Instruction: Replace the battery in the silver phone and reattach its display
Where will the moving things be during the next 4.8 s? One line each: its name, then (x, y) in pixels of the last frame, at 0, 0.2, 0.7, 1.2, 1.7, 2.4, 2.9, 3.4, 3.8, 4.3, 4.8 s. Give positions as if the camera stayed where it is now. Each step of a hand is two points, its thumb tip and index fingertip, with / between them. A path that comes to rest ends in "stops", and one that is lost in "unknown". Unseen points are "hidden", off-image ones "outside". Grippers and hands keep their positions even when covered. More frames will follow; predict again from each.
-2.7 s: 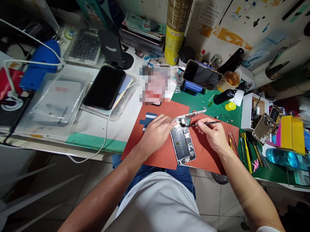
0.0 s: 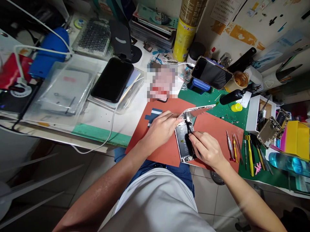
white phone display assembly: (196, 111) (196, 112) (196, 111) (187, 105) (201, 138) (269, 104) (265, 106) stops
black spudger: (190, 132) (190, 132) (189, 132) (206, 129) (212, 130) stops
left hand: (181, 120)/(181, 123) (181, 120)/(182, 123) (181, 120)/(182, 123) (178, 116)/(174, 125) (200, 142)/(191, 151) (159, 142)/(162, 140) (162, 140)/(163, 136) (187, 170)/(182, 158) (185, 164)/(182, 156) (184, 161)/(182, 153) (184, 161)/(181, 154)
right hand: (195, 142)/(186, 136) (195, 142)/(187, 137) (195, 143)/(188, 138) (207, 145)/(202, 133) (215, 147)/(209, 147) (269, 98)/(264, 99) (229, 140)/(224, 139) (189, 129)/(181, 126) (193, 128)/(181, 124) (195, 129)/(190, 127) (200, 144)/(197, 143)

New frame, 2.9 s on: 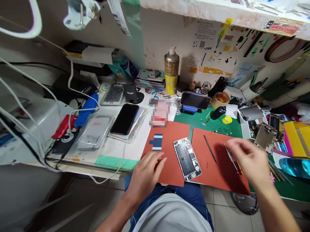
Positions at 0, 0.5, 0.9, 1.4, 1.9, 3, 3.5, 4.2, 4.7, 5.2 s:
black phone battery: (185, 160) (185, 160) (185, 160) (185, 160) (185, 160) (185, 160) (185, 160) (186, 158) (181, 160) (146, 162)
left hand: (164, 159)/(165, 156) (192, 188)/(186, 175) (190, 182)/(185, 174) (189, 179)/(185, 171) (189, 178)/(185, 171) (188, 179)/(185, 171) (188, 178)/(185, 170) (189, 178)/(185, 170) (180, 167)/(177, 156) (147, 164)/(140, 178)
right hand: (221, 150)/(218, 150) (188, 146)/(181, 144) (191, 145)/(180, 143) (192, 146)/(188, 145) (200, 159)/(197, 159) (198, 167)/(202, 168) (194, 161)/(195, 163) (187, 145)/(182, 144) (181, 148)/(182, 143) (185, 167)/(196, 156)

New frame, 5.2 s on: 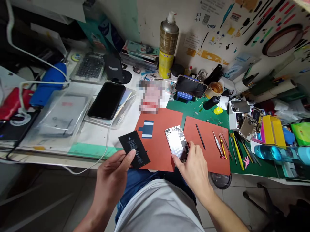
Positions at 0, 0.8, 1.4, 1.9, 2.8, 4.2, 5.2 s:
silver phone body: (177, 144) (173, 142) (177, 122) (181, 127) stops
black phone battery: (134, 150) (140, 159) (143, 162) (159, 157) (162, 153) (164, 153) (161, 156)
left hand: (135, 152)/(127, 167) (140, 160)/(142, 153) (140, 161)/(140, 169) (151, 158)/(155, 167) (137, 155)/(151, 155) (161, 153)/(161, 155) (151, 147)/(156, 141)
right hand: (176, 155)/(187, 144) (170, 151)/(182, 139) (178, 132)/(186, 120) (163, 148)/(166, 154) (170, 155)/(164, 157) (165, 161)/(165, 172) (164, 167)/(162, 166)

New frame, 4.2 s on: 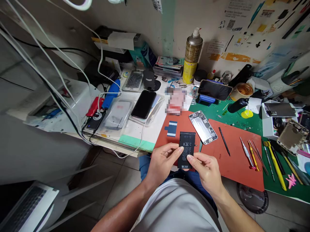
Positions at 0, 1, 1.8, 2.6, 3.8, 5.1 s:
black phone battery: (186, 150) (184, 152) (187, 148) (191, 158) (193, 150) (173, 151)
left hand: (184, 148)/(184, 150) (176, 141)/(180, 137) (184, 143)/(184, 143) (183, 150)/(189, 143) (191, 142)/(189, 143) (164, 143)/(164, 148)
right hand: (188, 156)/(187, 167) (186, 161)/(185, 161) (189, 154)/(188, 154) (191, 157)/(187, 156) (197, 158)/(194, 157) (172, 131)/(173, 121)

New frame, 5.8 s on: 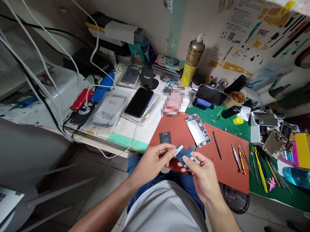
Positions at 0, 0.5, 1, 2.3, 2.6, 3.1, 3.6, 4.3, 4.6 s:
blue battery adhesive sheet: (185, 155) (180, 157) (177, 154) (183, 161) (180, 159) (189, 168) (195, 170) (196, 174) (196, 173)
left hand: (176, 149)/(177, 152) (176, 154)/(174, 154) (174, 148)/(168, 153) (180, 166)/(187, 165) (177, 156)/(179, 159) (193, 160)/(192, 163) (198, 165)/(200, 168) stops
right hand: (184, 158)/(185, 156) (189, 163)/(188, 159) (186, 165)/(182, 168) (187, 165)/(181, 164) (190, 167)/(186, 170) (200, 181)/(201, 178) (198, 176)/(201, 169) (200, 174)/(198, 168) (201, 174)/(195, 168)

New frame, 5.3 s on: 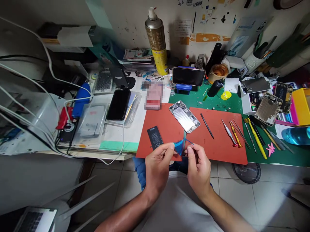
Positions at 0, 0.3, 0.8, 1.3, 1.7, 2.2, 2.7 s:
blue battery adhesive sheet: (179, 147) (180, 148) (178, 146) (168, 147) (163, 147) (167, 149) (169, 150)
clear backing film: (189, 146) (189, 145) (186, 145) (186, 143) (181, 138) (185, 144) hidden
left hand: (173, 144)/(176, 148) (172, 143)/(175, 148) (177, 154)/(178, 154) (164, 149)/(164, 150) (157, 150)/(158, 150) (163, 150)/(161, 152) (165, 153)/(163, 153)
right hand: (190, 149)/(186, 150) (192, 146)/(189, 146) (189, 146)/(186, 144) (193, 141)/(183, 136) (191, 137)/(184, 138) (189, 139)/(182, 144) (180, 144)/(180, 149)

